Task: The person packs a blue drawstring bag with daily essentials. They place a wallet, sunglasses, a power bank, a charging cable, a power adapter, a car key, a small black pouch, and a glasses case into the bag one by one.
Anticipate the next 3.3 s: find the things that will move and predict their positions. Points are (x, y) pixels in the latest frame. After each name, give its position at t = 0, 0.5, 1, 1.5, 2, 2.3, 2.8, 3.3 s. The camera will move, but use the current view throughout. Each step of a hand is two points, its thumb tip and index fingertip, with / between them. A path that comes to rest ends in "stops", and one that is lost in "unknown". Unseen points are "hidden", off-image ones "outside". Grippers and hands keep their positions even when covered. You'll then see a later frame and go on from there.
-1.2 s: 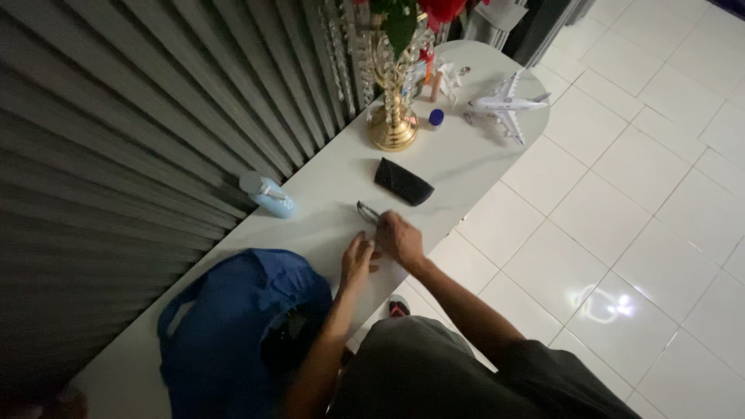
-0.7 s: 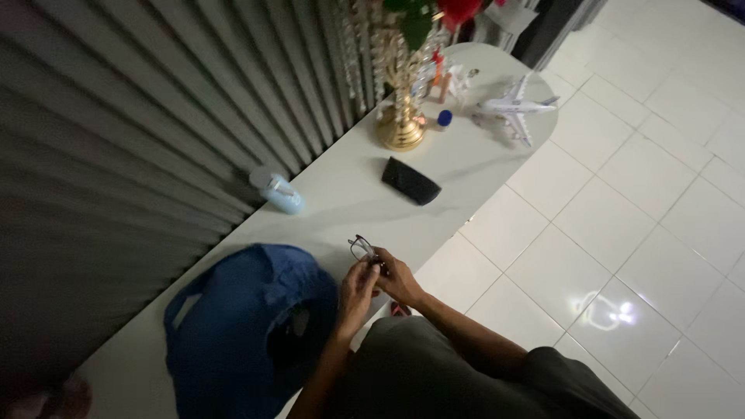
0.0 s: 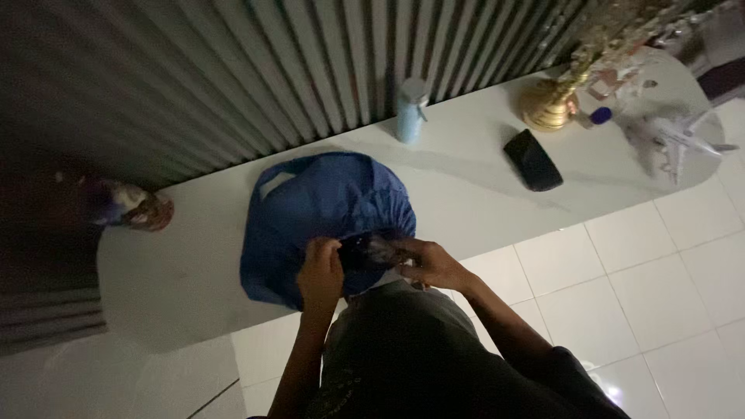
black glasses case: (532, 161) (532, 161) (532, 161) (532, 161) (532, 161) (532, 161) (535, 153) (457, 196)
blue drawstring bag: (326, 223) (320, 221) (318, 219) (322, 217) (358, 203) stops
left hand: (334, 249)/(336, 246) (333, 243)/(340, 226) (336, 238)/(341, 221) (353, 243)/(350, 226) (449, 249)/(453, 235) (490, 248)/(498, 223) (491, 236)/(493, 215) (474, 214)/(465, 205)
right hand: (402, 270)/(394, 243) (345, 235)/(354, 230) (361, 213)/(363, 212) (373, 249)/(375, 223) (444, 248)/(447, 222) (503, 223)/(522, 197) (534, 175)/(571, 143) (465, 228)/(498, 189)

